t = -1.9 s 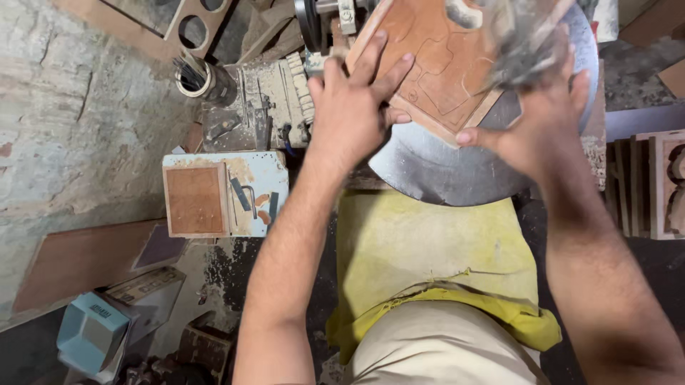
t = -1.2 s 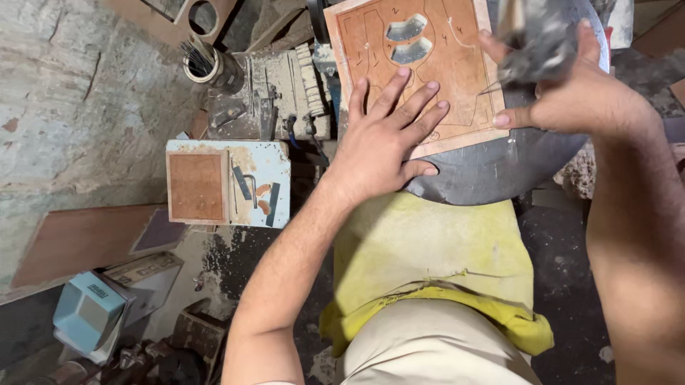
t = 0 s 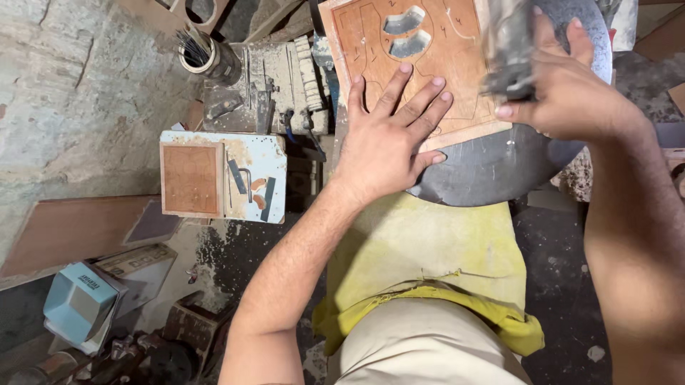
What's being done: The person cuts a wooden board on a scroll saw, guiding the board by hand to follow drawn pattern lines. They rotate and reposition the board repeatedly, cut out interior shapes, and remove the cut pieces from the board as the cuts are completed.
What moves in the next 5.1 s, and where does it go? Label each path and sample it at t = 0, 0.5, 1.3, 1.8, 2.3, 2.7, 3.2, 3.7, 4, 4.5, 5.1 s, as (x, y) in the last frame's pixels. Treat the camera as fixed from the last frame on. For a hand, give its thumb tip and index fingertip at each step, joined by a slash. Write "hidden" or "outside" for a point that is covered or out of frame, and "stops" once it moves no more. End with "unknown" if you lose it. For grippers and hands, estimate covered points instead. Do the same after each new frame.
wooden board with drawn pattern and two cutouts: (414, 60) (413, 58) (411, 55) (410, 50) (408, 47) (407, 49) (406, 63) (404, 68) (403, 74) (417, 138) (427, 149)
left hand: (438, 161)/(448, 96) (444, 155)/(448, 92) (447, 150)/(448, 85) (451, 144)/(450, 80) (451, 141)/(448, 76) (453, 138)/(449, 73) (451, 74)/(470, 31) (447, 66)/(471, 30) (442, 69)/(461, 29) (429, 116)/(422, 71) (370, 187)/(342, 156)
right hand: (498, 112)/(490, 55) (502, 99)/(492, 53) (513, 88)/(489, 66) (512, 82)/(491, 41) (515, 82)/(490, 38) (517, 80)/(492, 35) (516, 77)/(493, 37) (483, 111)/(516, 71) (461, 123)/(507, 76) (492, 104)/(487, 58) (496, 100)/(483, 64)

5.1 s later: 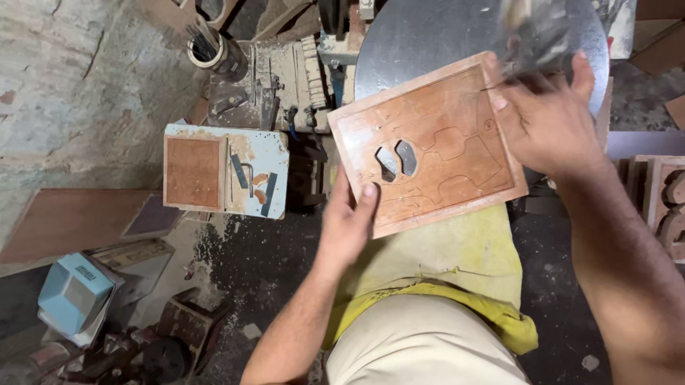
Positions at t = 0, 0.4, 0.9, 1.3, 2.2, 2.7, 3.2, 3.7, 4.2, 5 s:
wooden board with drawn pattern and two cutouts: (428, 147) (427, 145) (426, 142) (426, 137) (427, 130) (428, 125) (428, 119) (428, 113) (428, 107) (430, 107)
left hand: (370, 182)/(344, 152) (367, 177)/(360, 153) (365, 170)/(358, 145) (365, 165)/(357, 142) (366, 157)/(360, 134) (366, 152)/(358, 128) (365, 145)/(358, 123) (365, 136)/(355, 115) (364, 127)/(354, 109) (371, 124)/(327, 82)
right hand: (496, 100)/(484, 65) (497, 101)/(487, 62) (499, 100)/(489, 61) (503, 99)/(493, 59) (506, 92)/(495, 62) (504, 87)/(494, 53) (506, 78)/(496, 34) (509, 79)/(500, 39) (516, 74)/(507, 33) (509, 74)/(507, 58)

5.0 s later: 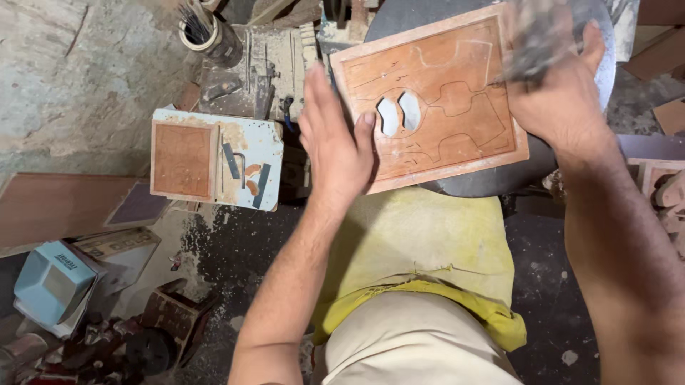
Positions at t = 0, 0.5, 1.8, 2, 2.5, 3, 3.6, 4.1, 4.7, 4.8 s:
wooden board with drawn pattern and two cutouts: (431, 102) (435, 106) (466, 138) (471, 137) (476, 140) (480, 134) (481, 132) (488, 124) (505, 119) (508, 118)
left hand: (371, 116)/(328, 71) (457, 71)/(483, 39) (448, 91)/(463, 52) (449, 93)/(459, 55) (448, 97)/(452, 57) (451, 96)/(450, 56) (448, 95)/(448, 54) (446, 89)/(454, 49) (435, 110)/(449, 72) (436, 112)/(448, 74)
right hand: (511, 71)/(510, 55) (504, 75)/(499, 39) (528, 109)/(574, 68) (521, 128)/(554, 87) (527, 120)/(553, 72) (528, 114)/(546, 71) (474, 159)/(544, 91) (486, 152)/(535, 85) (509, 144)/(531, 66) (511, 141)/(532, 71)

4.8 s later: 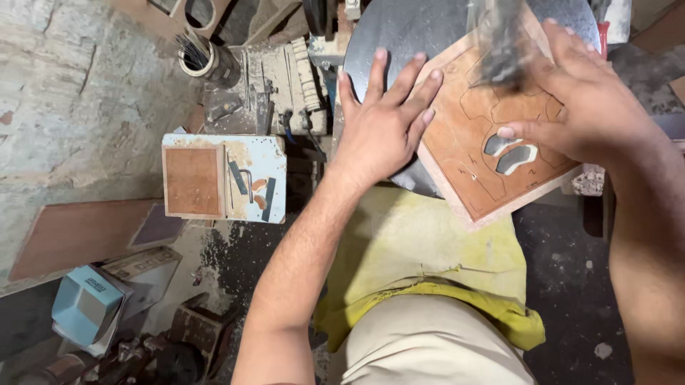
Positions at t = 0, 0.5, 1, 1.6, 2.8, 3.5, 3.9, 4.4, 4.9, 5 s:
wooden board with drawn pattern and two cutouts: (503, 114) (519, 99) (525, 92) (526, 83) (519, 99) (503, 109) (500, 108) (498, 112) (492, 111) (492, 110)
left hand: (429, 115)/(437, 76) (444, 142)/(440, 91) (465, 165)/(440, 99) (474, 160)/(440, 98) (447, 149)/(447, 77) (423, 127)/(457, 63) (422, 112)/(441, 54) (455, 181)/(432, 138) (438, 170)/(425, 129) (437, 168)/(425, 128)
right hand: (509, 137)/(524, 64) (524, 110)/(524, 56) (526, 98)/(517, 46) (527, 87)/(518, 47) (529, 107)/(534, 36) (522, 98)/(520, 49) (517, 72)/(490, 41) (516, 75)/(499, 60) (522, 70)/(510, 49) (522, 68)/(514, 51)

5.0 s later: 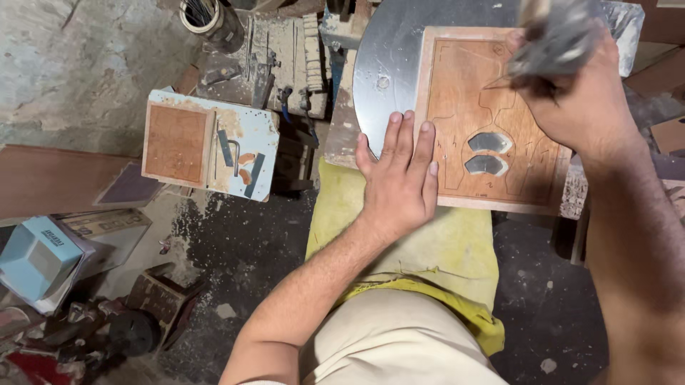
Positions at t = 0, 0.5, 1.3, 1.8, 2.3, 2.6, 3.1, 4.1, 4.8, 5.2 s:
wooden board with drawn pattern and two cutouts: (493, 120) (495, 114) (495, 110) (491, 108) (482, 107) (476, 106) (472, 108) (469, 103) (470, 108) (472, 108)
left hand: (431, 168)/(426, 126) (431, 160)/(427, 118) (426, 149)/(427, 107) (415, 132)/(426, 90) (408, 112)/(427, 77) (408, 92)/(432, 64) (428, 78)/(448, 45) (447, 57)/(473, 29) (436, 83)/(458, 48) (435, 98)/(461, 68)
right hand: (528, 83)/(523, 65) (523, 80)/(520, 69) (534, 76)/(527, 66) (540, 88)/(535, 63) (532, 119)/(545, 81) (519, 153)/(550, 84) (480, 194)/(542, 113) (444, 187)/(530, 129) (470, 194)/(538, 109) (500, 189)/(543, 99)

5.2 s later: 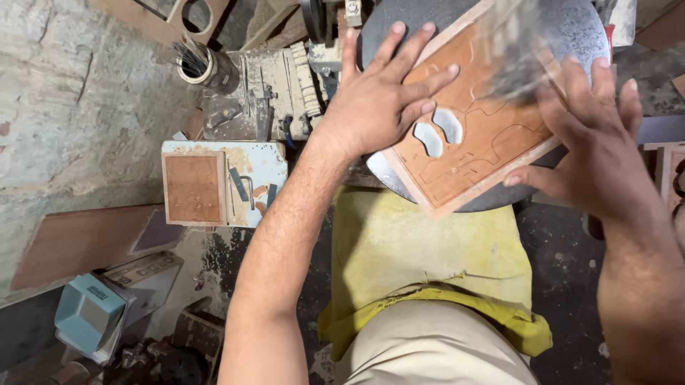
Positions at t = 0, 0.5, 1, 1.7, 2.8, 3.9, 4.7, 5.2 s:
wooden board with drawn pattern and two cutouts: (471, 110) (476, 113) (482, 110) (484, 106) (476, 99) (482, 92) (483, 85) (482, 84)
left hand: (431, 107)/(453, 73) (435, 114)/(460, 83) (436, 119)/(458, 84) (437, 115)/(455, 78) (431, 119)/(448, 84) (445, 141)/(455, 96) (466, 181)/(460, 103) (467, 177)/(459, 99)
right hand: (516, 184)/(543, 89) (538, 157)/(536, 74) (493, 207)/(538, 133) (476, 211)/(544, 122) (510, 199)/(548, 89) (563, 148)/(543, 57) (552, 102)/(548, 26) (533, 63)/(519, 54)

